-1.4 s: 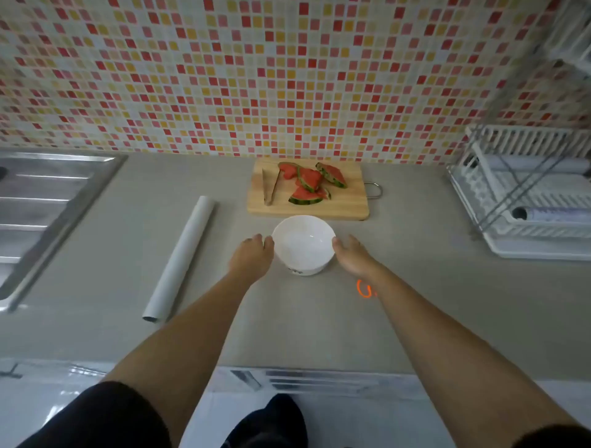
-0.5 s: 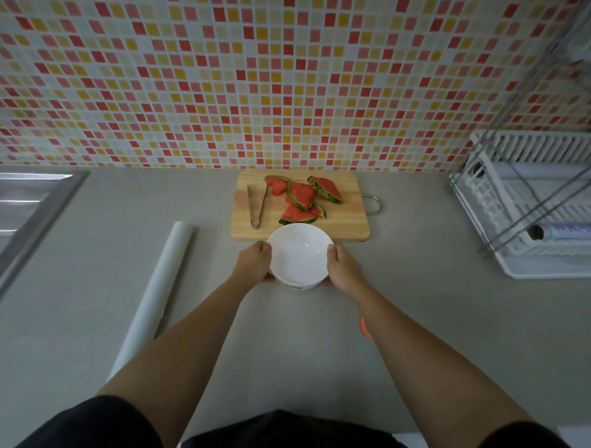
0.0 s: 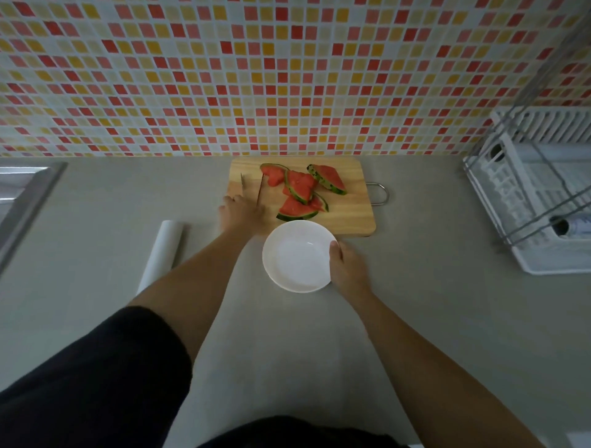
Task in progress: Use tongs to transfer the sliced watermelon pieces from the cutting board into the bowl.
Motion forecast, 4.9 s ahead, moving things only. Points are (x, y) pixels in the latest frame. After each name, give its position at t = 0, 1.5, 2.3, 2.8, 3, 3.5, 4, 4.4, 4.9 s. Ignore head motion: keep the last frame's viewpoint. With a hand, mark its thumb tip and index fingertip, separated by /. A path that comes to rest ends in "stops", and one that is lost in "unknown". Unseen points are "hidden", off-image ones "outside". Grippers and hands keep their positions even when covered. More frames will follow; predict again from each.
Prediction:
metal tongs: (251, 189) (288, 202) (257, 202) (277, 197) (278, 194) (277, 185) (275, 181) (253, 194) (261, 198)
large watermelon slice: (327, 178) (318, 203) (294, 260) stops
large watermelon slice: (300, 186) (300, 186) (300, 186) (305, 181) (305, 181) (306, 182) (305, 182) (282, 187) (286, 186)
left hand: (258, 203)/(240, 201) (267, 208)/(270, 217) (246, 201)/(242, 212) (264, 200)/(265, 206) (268, 195)/(268, 203) (266, 192)/(264, 194) (261, 188)/(263, 187) (241, 203)/(241, 210) (249, 204)/(251, 209)
right hand: (334, 243)/(326, 247) (340, 240)/(325, 260) (341, 242)/(330, 262) stops

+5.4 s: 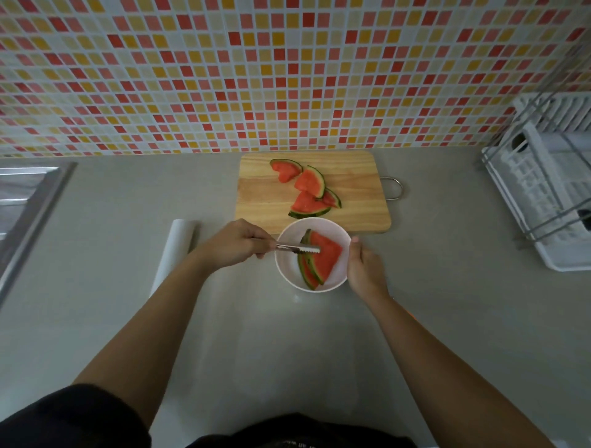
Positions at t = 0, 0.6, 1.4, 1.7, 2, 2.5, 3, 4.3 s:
metal tongs: (292, 248) (262, 195) (282, 190) (270, 217) (276, 221) (277, 210) (269, 217) hidden
wide watermelon slice: (308, 206) (308, 206) (308, 206) (308, 206) (308, 206) (302, 193) (304, 197) (311, 261)
left hand: (274, 242)/(273, 253) (250, 193)/(249, 207) (271, 196)/(272, 190) (263, 229)/(261, 212) (274, 229)/(270, 212) (263, 216)/(268, 215) (247, 226)/(258, 222) (310, 185)/(305, 183)

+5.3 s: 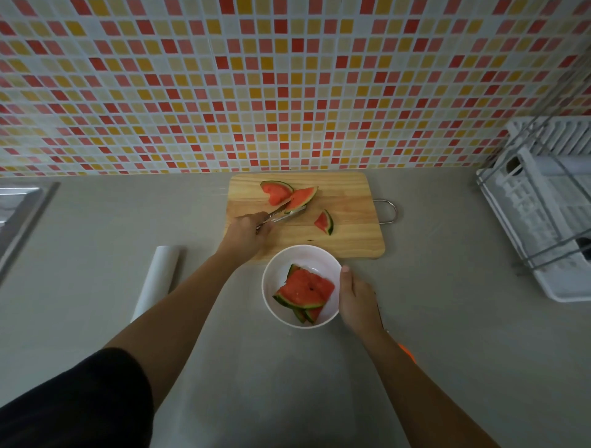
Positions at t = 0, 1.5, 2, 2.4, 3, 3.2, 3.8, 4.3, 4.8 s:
metal tongs: (279, 216) (280, 214) (283, 207) (289, 195) (274, 216) (274, 219) (285, 209) (279, 236) (292, 282)
thick watermelon wedge: (300, 199) (314, 206) (315, 205) (315, 205) (315, 205) (315, 205) (312, 199) (315, 222) (324, 284)
left hand: (269, 223)/(269, 223) (264, 217)/(265, 218) (270, 208)/(270, 214) (281, 200)/(282, 196) (261, 227)/(262, 211) (266, 226)/(266, 210) (277, 213)/(278, 208) (258, 242)/(261, 253) (281, 282)/(287, 261)

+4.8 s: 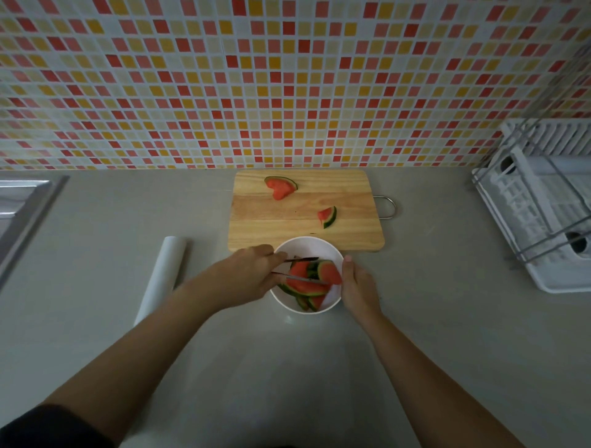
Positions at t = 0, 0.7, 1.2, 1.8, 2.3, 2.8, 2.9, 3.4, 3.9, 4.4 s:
metal tongs: (294, 270) (275, 202) (270, 197) (268, 211) (265, 209) (278, 261) (276, 257) (312, 212) (295, 208) (274, 288)
notched watermelon slice: (281, 187) (281, 187) (281, 187) (281, 187) (287, 193) (307, 256) (302, 261) stops
small watermelon piece: (328, 216) (328, 216) (328, 216) (328, 216) (328, 216) (328, 216) (328, 216) (328, 216) (310, 207) (299, 290)
left hand: (283, 269)/(288, 250) (270, 210)/(263, 216) (262, 205)/(258, 212) (258, 221)/(255, 211) (248, 221)/(253, 225) (265, 270)/(265, 261) (266, 263)/(263, 259) (308, 212)/(296, 217) (280, 212)/(281, 218) (257, 302)/(261, 278)

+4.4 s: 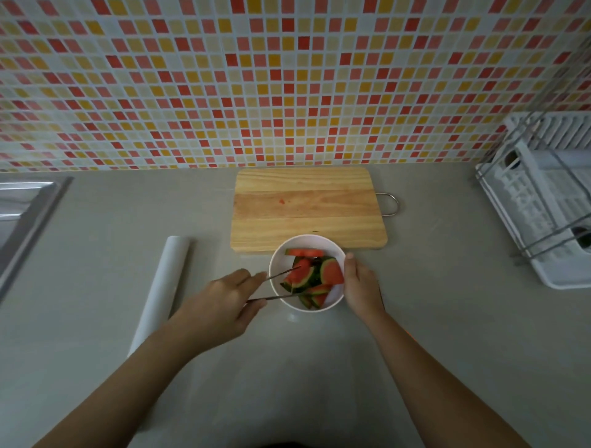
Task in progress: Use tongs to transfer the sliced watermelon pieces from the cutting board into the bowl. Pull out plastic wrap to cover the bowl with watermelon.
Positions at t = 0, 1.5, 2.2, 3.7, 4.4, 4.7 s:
white bowl: (308, 273) (304, 298) (306, 307) (310, 328) stops
metal tongs: (276, 286) (255, 211) stops
roll of plastic wrap: (157, 305) (157, 305) (140, 349) (321, 358) (315, 397) (314, 407)
left hand: (260, 301)/(263, 277) (262, 268)/(268, 297) (156, 298)/(159, 304) (302, 217)/(323, 229) (288, 222)/(314, 230) (293, 230)/(316, 241)
right hand: (350, 254)/(337, 272) (347, 273)/(334, 291) (347, 281)/(336, 293) (340, 195)/(336, 204) (315, 182)/(319, 170) (337, 161)/(336, 144)

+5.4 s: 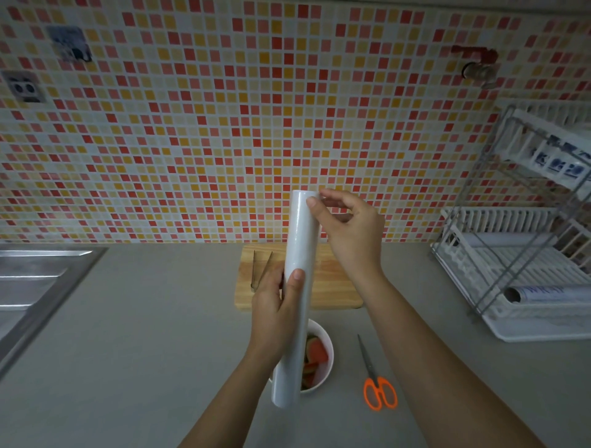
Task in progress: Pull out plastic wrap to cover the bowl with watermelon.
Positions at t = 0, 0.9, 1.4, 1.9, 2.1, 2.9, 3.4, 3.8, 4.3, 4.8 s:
roll of plastic wrap: (296, 297) (289, 295) (283, 292) (282, 292) (281, 291) (275, 273) (274, 263) (276, 255) (271, 240) (269, 224)
left hand: (298, 268)/(303, 277) (288, 265)/(300, 280) (287, 264)/(296, 274) (284, 261)/(296, 272) (282, 258)/(297, 274) (270, 240)/(288, 256) (268, 232)/(285, 247) (269, 222)/(282, 242) (259, 209)/(277, 230) (258, 196)/(275, 219)
right hand: (316, 194)/(321, 187) (309, 192)/(317, 196) (318, 187)/(319, 193) (320, 189)/(315, 196) (317, 188)/(312, 193) (302, 219)/(302, 221) (302, 242)/(301, 246) (296, 259)/(298, 269) (291, 282)/(288, 286) (293, 293)/(295, 297)

